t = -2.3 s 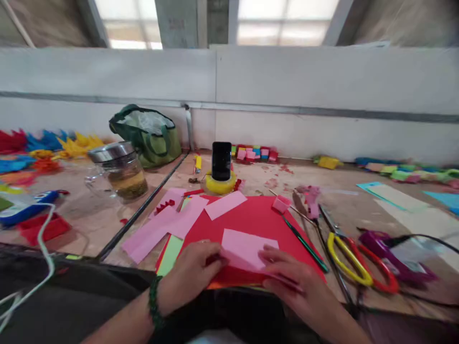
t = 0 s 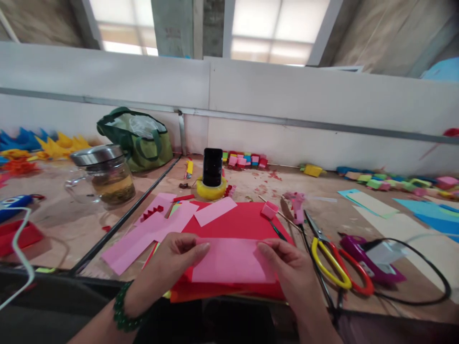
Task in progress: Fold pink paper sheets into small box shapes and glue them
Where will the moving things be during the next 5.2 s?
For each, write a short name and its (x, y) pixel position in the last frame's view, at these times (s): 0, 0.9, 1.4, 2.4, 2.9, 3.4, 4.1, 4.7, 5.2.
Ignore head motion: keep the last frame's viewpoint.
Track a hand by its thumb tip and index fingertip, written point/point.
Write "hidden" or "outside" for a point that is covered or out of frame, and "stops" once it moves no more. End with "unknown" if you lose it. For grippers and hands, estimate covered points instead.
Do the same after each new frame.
square pink paper sheet: (233, 261) (233, 258) (227, 249) (224, 247) (230, 251) (224, 251) (226, 252) (218, 248) (221, 253)
left hand: (210, 244)/(194, 261) (208, 240)/(188, 259) (206, 236)/(201, 243) (197, 251)/(221, 265) (198, 258)/(226, 266) (187, 271)/(208, 270) (174, 269)/(191, 273) (209, 267)/(213, 233) (206, 263)/(210, 223)
right hand: (258, 244)/(256, 248) (255, 240)/(253, 245) (241, 236)/(244, 245) (239, 257)/(220, 266) (247, 271)/(241, 279) (248, 266)/(243, 277) (272, 270)/(257, 277) (228, 253)/(228, 229) (227, 249)/(228, 229)

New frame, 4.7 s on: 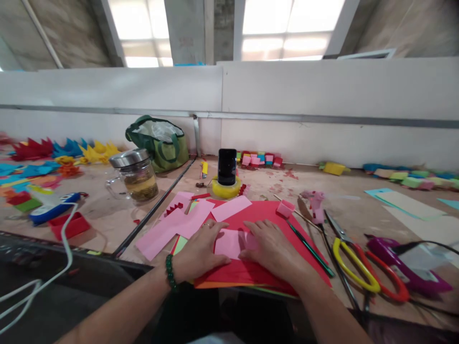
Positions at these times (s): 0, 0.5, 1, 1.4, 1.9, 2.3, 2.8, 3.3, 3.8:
square pink paper sheet: (235, 244) (238, 248) (230, 239) (238, 252) (240, 247) (241, 240) (235, 243) (233, 248) (234, 253)
left hand: (228, 260)/(230, 229) (224, 257)/(228, 220) (224, 243)/(223, 207) (233, 277)/(242, 260) (223, 269)/(232, 261) (223, 242)/(217, 250) (216, 248)/(212, 258) (237, 228)/(236, 230) (237, 230)/(237, 235)
right hand: (245, 249)/(244, 226) (244, 245)/(245, 226) (244, 233)/(241, 240) (254, 263)/(243, 259) (269, 263)/(252, 263) (260, 241)/(263, 243) (242, 240)/(254, 238) (240, 246)/(243, 238) (241, 235)/(245, 248)

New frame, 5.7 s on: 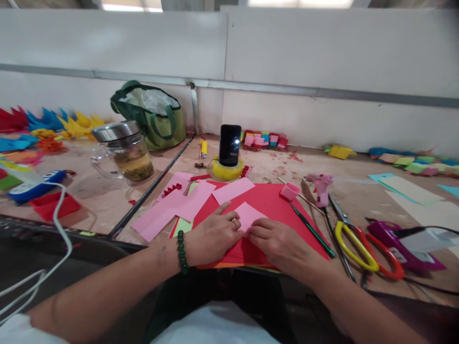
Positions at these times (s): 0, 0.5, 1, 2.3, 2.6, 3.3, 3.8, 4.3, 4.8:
square pink paper sheet: (245, 218) (249, 223) (245, 223) (242, 223) (241, 210) (247, 240) (252, 223) (248, 219) (248, 223)
left hand: (235, 236)/(239, 239) (234, 241)/(243, 239) (196, 246)/(216, 236) (229, 234)/(228, 215) (226, 232)/(230, 226) (232, 256)/(238, 241) (241, 223)/(230, 230) (234, 218)/(227, 222) (245, 219)/(239, 201)
right hand: (253, 237)/(249, 243) (287, 241)/(275, 248) (295, 244)/(275, 244) (257, 230)/(259, 206) (262, 218)/(258, 202) (283, 247)/(264, 241) (270, 233)/(272, 245) (254, 220)/(262, 211) (255, 220)/(254, 206)

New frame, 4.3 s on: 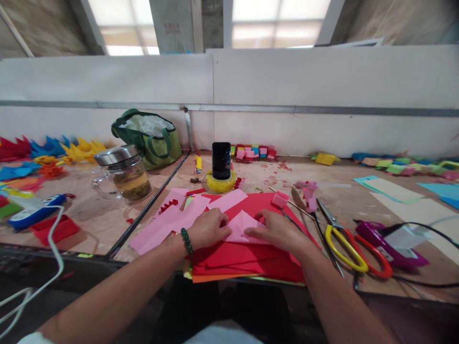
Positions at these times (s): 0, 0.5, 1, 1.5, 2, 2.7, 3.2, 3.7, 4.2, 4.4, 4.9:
square pink paper sheet: (242, 229) (242, 232) (235, 244) (235, 241) (238, 241) (245, 232) (238, 228) (241, 233) stops
left hand: (229, 229)/(222, 233) (238, 229)/(232, 212) (242, 222)/(244, 225) (243, 220)/(245, 226) (245, 218)/(247, 225) (230, 237)/(240, 245) (218, 241)/(234, 249) (221, 241)/(232, 249) (230, 258)/(240, 255) (213, 258)/(225, 251) (204, 256)/(213, 247)
right hand: (247, 229)/(256, 220) (247, 229)/(247, 215) (242, 225)/(244, 234) (244, 223)/(249, 236) (245, 225)/(247, 236) (245, 222)/(249, 229) (252, 239)/(237, 248) (258, 252)/(256, 260) (276, 252)/(268, 263) (279, 252)/(268, 262) (291, 258)/(269, 256)

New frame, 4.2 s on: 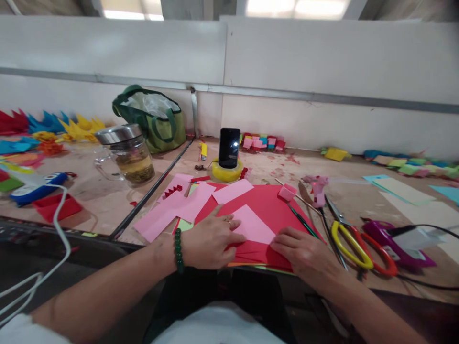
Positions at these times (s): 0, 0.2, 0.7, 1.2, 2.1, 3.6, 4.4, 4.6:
left hand: (235, 247)/(245, 244) (218, 246)/(229, 239) (208, 243)/(218, 235) (206, 239)/(212, 236) (232, 247)/(233, 243) (236, 259)/(237, 243) (223, 220)/(218, 226) (225, 219)/(219, 225)
right hand: (281, 244)/(272, 254) (285, 244)/(272, 253) (297, 251)/(273, 248) (299, 250)/(278, 250) (259, 242)/(251, 249) (274, 241)/(254, 239) (261, 220)/(263, 204) (255, 224)/(261, 215)

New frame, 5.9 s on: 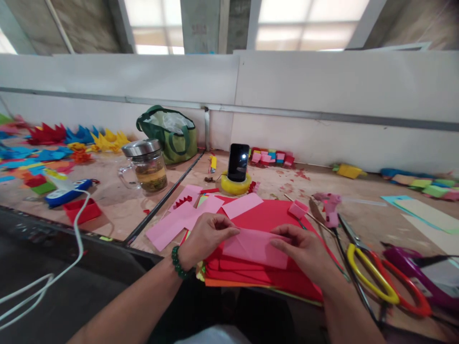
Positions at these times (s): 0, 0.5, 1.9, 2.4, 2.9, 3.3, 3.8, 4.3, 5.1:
square pink paper sheet: (255, 247) (254, 246) (253, 245) (252, 244) (249, 244) (246, 247) (245, 251) (249, 259) (250, 236)
left hand: (242, 229)/(235, 235) (235, 227)/(231, 232) (214, 251)/(242, 257) (203, 255)/(229, 257) (227, 256)/(228, 258) (234, 259)/(235, 214) (224, 236)/(235, 216) (217, 252)/(234, 250) (232, 247)/(243, 244)
right hand: (269, 239)/(270, 235) (270, 234)/(271, 222) (292, 269)/(274, 269) (300, 272)/(276, 267) (266, 253)/(263, 232) (259, 234)/(257, 237) (273, 251)/(258, 246) (276, 273)/(262, 262) (260, 256)/(251, 251)

